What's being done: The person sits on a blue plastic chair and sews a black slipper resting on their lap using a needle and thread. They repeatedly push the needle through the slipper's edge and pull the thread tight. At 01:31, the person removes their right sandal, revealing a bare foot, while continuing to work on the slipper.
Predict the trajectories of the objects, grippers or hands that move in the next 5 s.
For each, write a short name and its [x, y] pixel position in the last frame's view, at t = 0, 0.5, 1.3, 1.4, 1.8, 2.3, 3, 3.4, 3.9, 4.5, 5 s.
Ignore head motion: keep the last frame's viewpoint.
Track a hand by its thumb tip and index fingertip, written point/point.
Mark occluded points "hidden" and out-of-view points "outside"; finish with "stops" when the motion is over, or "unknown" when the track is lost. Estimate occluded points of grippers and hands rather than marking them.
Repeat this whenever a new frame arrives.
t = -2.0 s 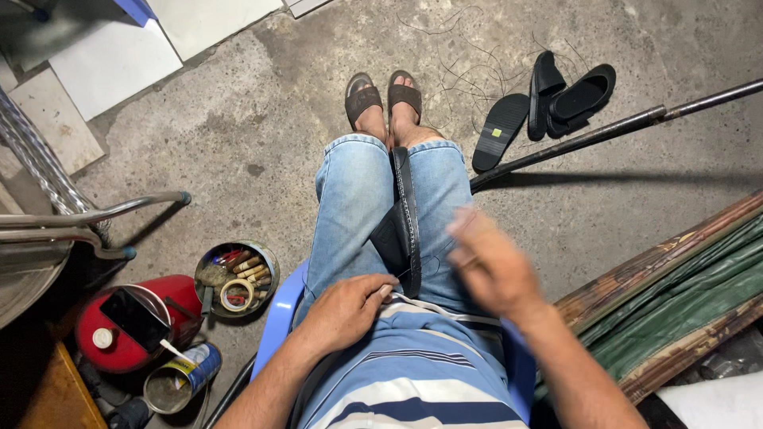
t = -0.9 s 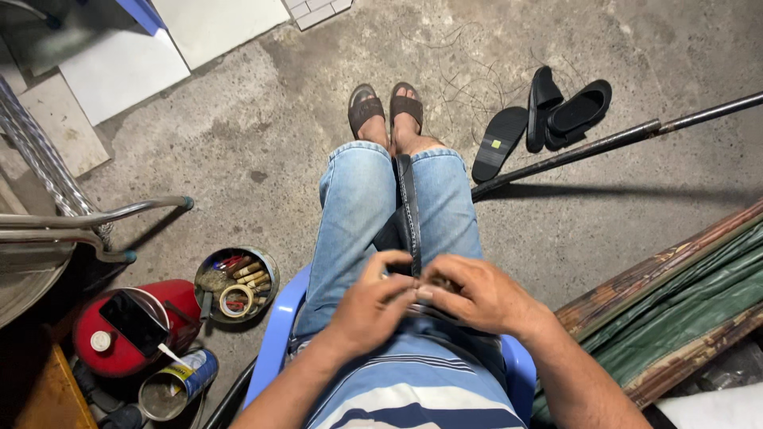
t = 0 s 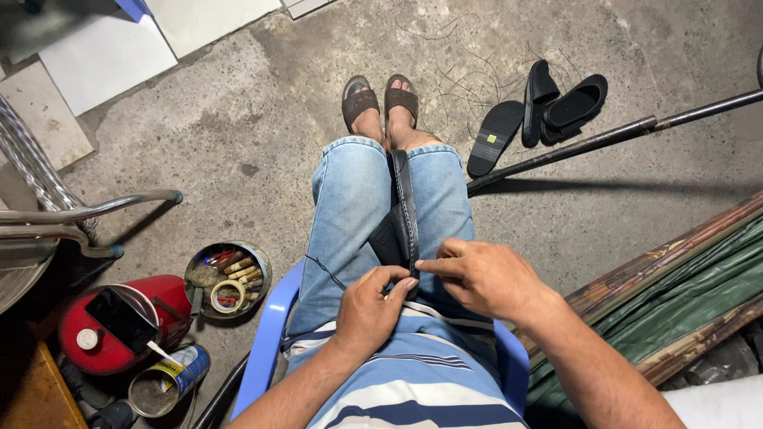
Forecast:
sewing awl needle: [421, 268] [426, 269] [427, 274] [428, 275] [420, 272] [452, 266] [431, 279] [398, 277] [420, 273] [446, 267] [456, 270]
black sewing thread: [327, 271] [326, 272] [419, 277] [420, 278] [405, 272] [432, 265] [393, 274] [381, 278] [394, 273] [414, 267] [420, 275]
left hand: [412, 281]/[409, 276] [419, 278]/[419, 274] [416, 287]/[419, 288] [421, 289]/[425, 283] [404, 279]/[396, 270] [411, 269]/[422, 256] [393, 302]/[385, 270] [382, 291]/[372, 253] [374, 279]/[385, 272] [388, 292]/[396, 314] [406, 277]/[409, 274]
right hand: [444, 281]/[416, 265] [443, 278]/[432, 270] [437, 286]/[426, 279] [438, 285]/[425, 277] [434, 282]/[423, 274] [480, 291]/[452, 265] [415, 285]/[415, 286] [406, 286]/[398, 276] [496, 205]/[497, 211] [424, 271]/[421, 273] [432, 277]/[429, 275]

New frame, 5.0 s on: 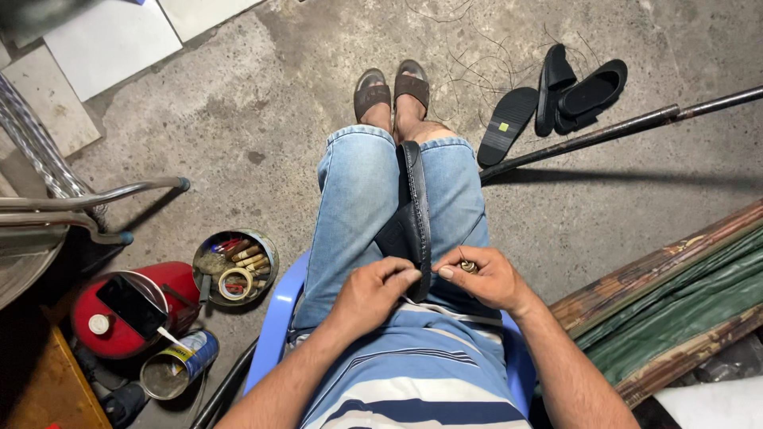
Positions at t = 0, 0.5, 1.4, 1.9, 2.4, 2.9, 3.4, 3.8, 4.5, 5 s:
black slide slipper: [411, 219] [416, 224] [412, 219] [409, 216] [409, 213] [411, 216] [411, 218] [404, 219] [393, 233] [390, 223]
sewing awl needle: [466, 265] [453, 282] [431, 266] [435, 263] [431, 263] [427, 264] [457, 257] [477, 271] [431, 281] [398, 276]
black sewing thread: [429, 269] [427, 285] [338, 270] [336, 266] [424, 269] [416, 268] [435, 257] [441, 274] [345, 284] hidden
left hand: [415, 272]/[418, 268] [427, 298]/[438, 283] [423, 276]/[422, 274] [433, 275]/[433, 272] [415, 279]/[421, 273] [417, 281]/[413, 267] [406, 267]/[429, 251] [423, 281]/[421, 258] [303, 250]/[295, 227] [386, 287]/[374, 277]
right hand: [442, 271]/[439, 269] [427, 297]/[441, 290] [454, 286]/[435, 269] [448, 275]/[440, 265] [446, 271]/[435, 264] [445, 271]/[434, 264] [487, 277]/[449, 250] [470, 285]/[480, 234] [436, 291]/[422, 276] [414, 286]/[399, 272]

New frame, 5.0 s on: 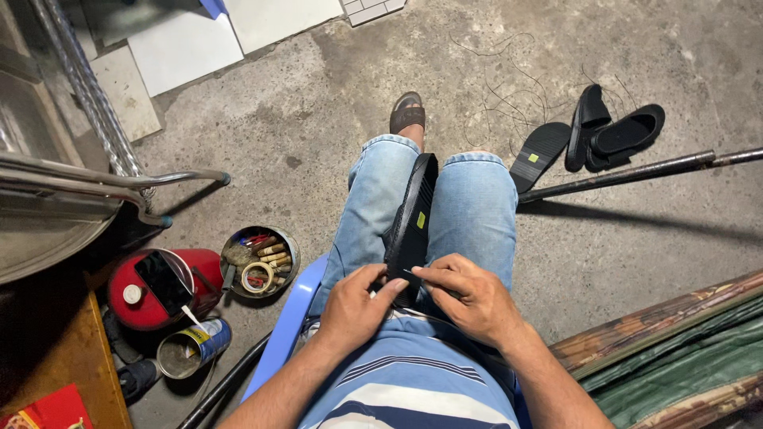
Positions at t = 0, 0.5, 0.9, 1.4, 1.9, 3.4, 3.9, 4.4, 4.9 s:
black slide slipper: [412, 226] [409, 225] [408, 218] [405, 213] [406, 212] [411, 220] [411, 222] [413, 226] [414, 219]
sewing awl needle: [415, 274] [404, 269] [400, 261] [393, 255] [392, 254] [386, 258] [390, 262] [406, 277] hidden
black sewing thread: hidden hidden hidden hidden hidden [368, 252] [375, 261] [427, 266] [486, 272]
left hand: [402, 285]/[392, 274] [396, 279]/[392, 267] [394, 275]/[391, 255] [388, 270]/[384, 249] [382, 268]/[381, 251] [366, 259]/[365, 244] [379, 275]/[375, 269] [369, 285]/[403, 262] [406, 284]/[404, 246]
right hand: [429, 285]/[416, 271] [418, 281]/[402, 265] [409, 271]/[394, 258] [399, 260]/[388, 250] [395, 254]/[390, 248] [400, 270]/[393, 256] [398, 271]/[391, 256] [427, 300]/[404, 273] [435, 283]/[440, 243]

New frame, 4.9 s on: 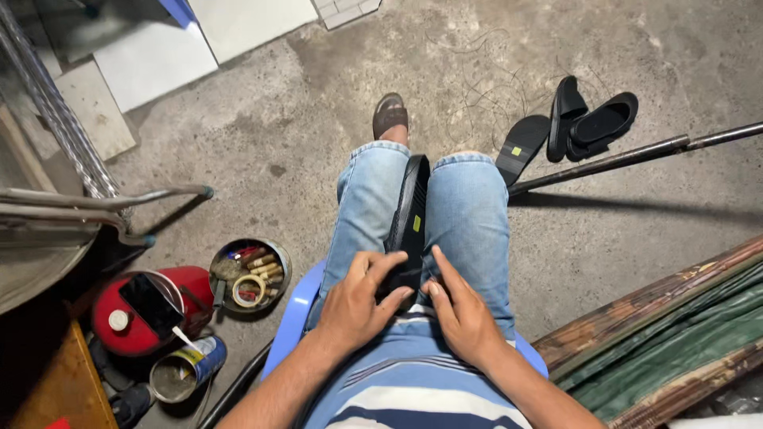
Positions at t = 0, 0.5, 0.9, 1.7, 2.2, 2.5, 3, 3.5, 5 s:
black slide slipper: [409, 226] [402, 230] [422, 218] [358, 215] [226, 126] [338, 140] [420, 104] [448, 252] [451, 232]
sewing awl needle: hidden hidden hidden hidden [436, 264] [460, 202] [492, 179] [474, 179] [470, 206]
black sewing thread: [488, 278] [556, 280] [505, 275] [365, 248] [274, 230] [349, 211] [419, 193] [301, 252] [367, 234]
left hand: [406, 293]/[401, 255] [381, 281]/[386, 244] [426, 266]/[409, 222] [314, 248]/[379, 240] [199, 170]/[247, 164] [296, 184]/[326, 172] [432, 207]/[437, 205] [109, 284]/[120, 285] [458, 218]/[455, 212]
right hand: [435, 289]/[436, 248] [659, 269]/[638, 300] [612, 221]/[608, 205] [504, 183]/[484, 168] [409, 275]/[404, 276] [459, 170]/[435, 180] [453, 176]/[479, 138] [449, 181]/[459, 189] [495, 215]/[473, 207]

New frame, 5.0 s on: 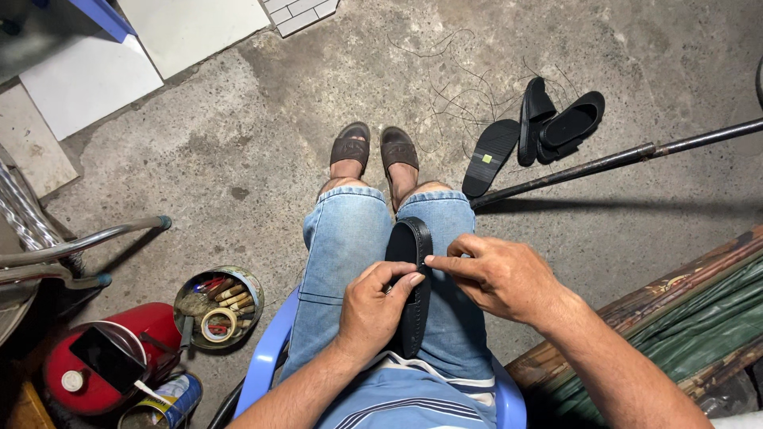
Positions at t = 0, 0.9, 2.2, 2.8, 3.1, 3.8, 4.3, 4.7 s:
sewing awl needle: [429, 263] [431, 256] [467, 254] [434, 273] [441, 269] [458, 262] [459, 265] [438, 263]
black sewing thread: [322, 298] [407, 275] [432, 257] [387, 273] [393, 263] [402, 259] [424, 267] [347, 258]
left hand: [417, 276]/[414, 268] [393, 284]/[388, 277] [410, 271]/[418, 248] [387, 293]/[392, 262] [369, 247]/[378, 252] [342, 264]/[352, 283] [400, 278]/[406, 246] [146, 211]/[114, 201]
right hand: [455, 274]/[432, 265] [443, 268]/[433, 259] [444, 257]/[441, 252] [419, 276]/[400, 271] [483, 211]/[497, 224] [433, 261]/[430, 262] [435, 268]/[440, 268] [455, 283]/[431, 259]

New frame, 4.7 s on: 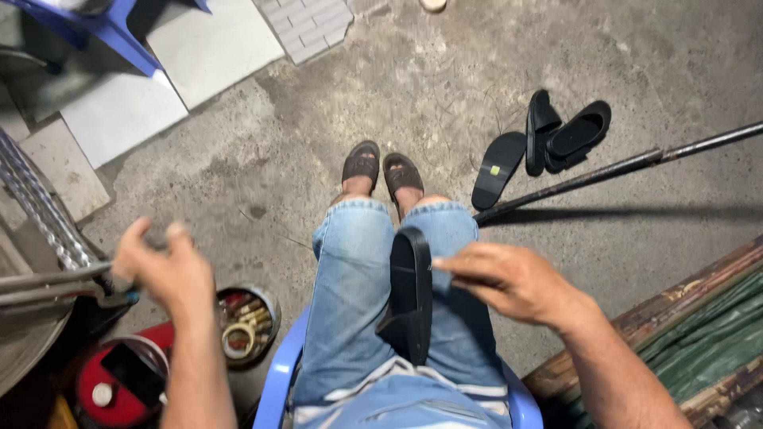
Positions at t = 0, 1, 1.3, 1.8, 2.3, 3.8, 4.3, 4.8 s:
sewing awl needle: [441, 269] [430, 262] [426, 263] [432, 267] [468, 256] [594, 213] [463, 265] [461, 255]
black sewing thread: [358, 268] [337, 283] [407, 276] [421, 264] [435, 261] [439, 269] [423, 267] [325, 292]
left hand: [175, 227]/[148, 219] [423, 272]/[423, 266] [393, 287]/[394, 279] [409, 278]/[424, 249] [407, 274]/[422, 244] [384, 288]/[398, 277] [397, 278]/[408, 265] [403, 276]/[409, 272]
right hand: [457, 287]/[433, 265] [440, 269]/[428, 260] [436, 269]/[427, 263] [436, 271]/[427, 264] [446, 267]/[446, 268] [592, 206]/[584, 180] [440, 267]/[433, 266] [437, 264]/[427, 248]

